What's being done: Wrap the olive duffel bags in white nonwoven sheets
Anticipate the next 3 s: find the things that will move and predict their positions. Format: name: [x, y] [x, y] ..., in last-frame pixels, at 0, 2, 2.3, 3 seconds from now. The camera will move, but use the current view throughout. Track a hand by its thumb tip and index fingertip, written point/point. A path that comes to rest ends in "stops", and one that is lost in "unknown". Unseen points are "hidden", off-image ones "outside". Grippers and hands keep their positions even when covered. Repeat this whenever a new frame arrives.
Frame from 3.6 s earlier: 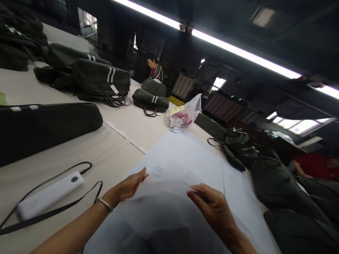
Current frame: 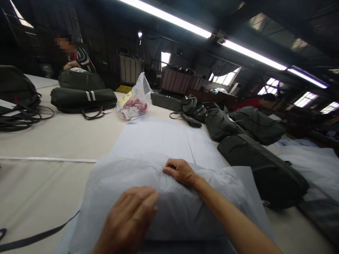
olive duffel bag in white nonwoven wrap: [177, 205] [211, 212] [202, 208] [165, 202]
left hand: [149, 206]/[157, 193] [177, 190]/[172, 186] [177, 195]/[171, 184] [164, 194]/[168, 186]

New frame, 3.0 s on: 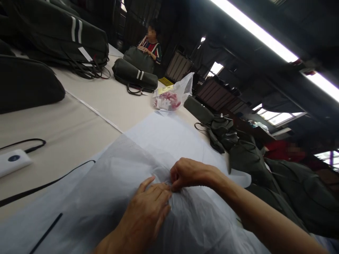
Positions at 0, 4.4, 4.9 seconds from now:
left hand: [167, 202]/[175, 197] outside outside

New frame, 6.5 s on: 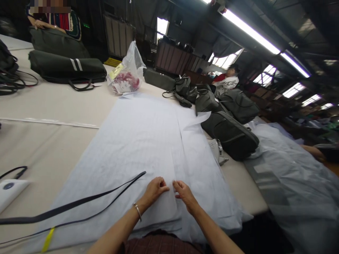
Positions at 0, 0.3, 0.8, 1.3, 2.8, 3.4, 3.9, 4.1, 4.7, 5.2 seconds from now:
white nonwoven sheet: [146, 162] [147, 162] [150, 165] [150, 145] [152, 130] [153, 130] [152, 131] [152, 129] [154, 129] [155, 130]
left hand: [167, 187]/[164, 188] [166, 187]/[163, 189] [150, 168]/[149, 172] [160, 174]/[160, 170] [155, 117]/[155, 118] [155, 117]/[155, 118] [155, 117]/[155, 118] [156, 117]/[156, 118] [159, 113]/[159, 109] [160, 119]/[161, 115]
right hand: [173, 182]/[171, 185] [172, 183]/[171, 189] [171, 194]/[176, 195] [188, 159]/[187, 162] [169, 119]/[168, 121] [168, 117]/[168, 114] [162, 116]/[167, 115] [161, 115]/[164, 111] [162, 117]/[161, 112] [162, 120]/[162, 116]

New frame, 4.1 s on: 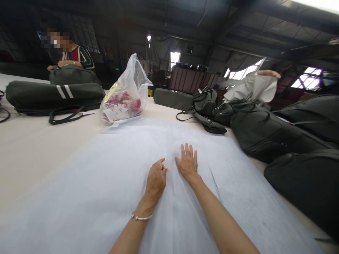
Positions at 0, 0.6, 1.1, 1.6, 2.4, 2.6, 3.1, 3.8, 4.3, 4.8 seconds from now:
white nonwoven sheet: [159, 187] [163, 184] [167, 188] [167, 185] [166, 184] [166, 185] [165, 186] [164, 186] [162, 185] [164, 183]
left hand: [164, 168]/[166, 169] [171, 154]/[172, 145] [175, 167]/[176, 156] [175, 179]/[176, 164] [176, 180]/[178, 164] [177, 181]/[179, 167] [176, 180]/[179, 166] [177, 180]/[177, 167] [176, 180]/[177, 167] [180, 179]/[179, 164]
right hand: [176, 157]/[181, 147] [177, 159]/[176, 149] [178, 169]/[178, 158] [179, 173]/[179, 162] [179, 166]/[179, 157] [181, 168]/[179, 158] [170, 156]/[173, 148] [189, 156]/[185, 152] [180, 149]/[183, 146] [180, 146]/[180, 148]

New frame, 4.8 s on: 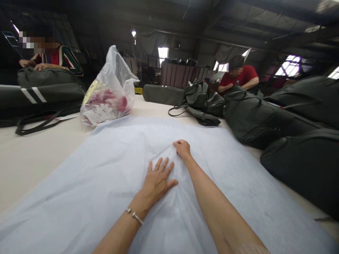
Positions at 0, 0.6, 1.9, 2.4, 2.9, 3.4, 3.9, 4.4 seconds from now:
white nonwoven sheet: [159, 186] [160, 187] [166, 189] [163, 191] [163, 193] [161, 187] stops
left hand: [176, 179]/[174, 163] [178, 176]/[174, 160] [174, 172]/[173, 159] [174, 171]/[173, 159] [178, 176]/[174, 160] [180, 177]/[175, 161] stops
right hand: [173, 143]/[173, 145] [180, 144]/[182, 141] outside unknown

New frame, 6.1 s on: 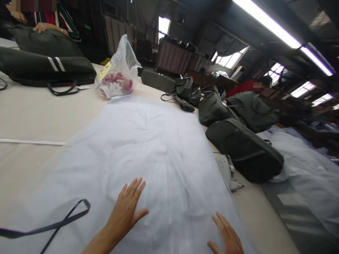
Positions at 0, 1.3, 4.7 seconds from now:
white nonwoven sheet: [148, 176] [143, 199] [140, 179]
left hand: [145, 204]/[146, 183] outside [154, 236]/[160, 213]

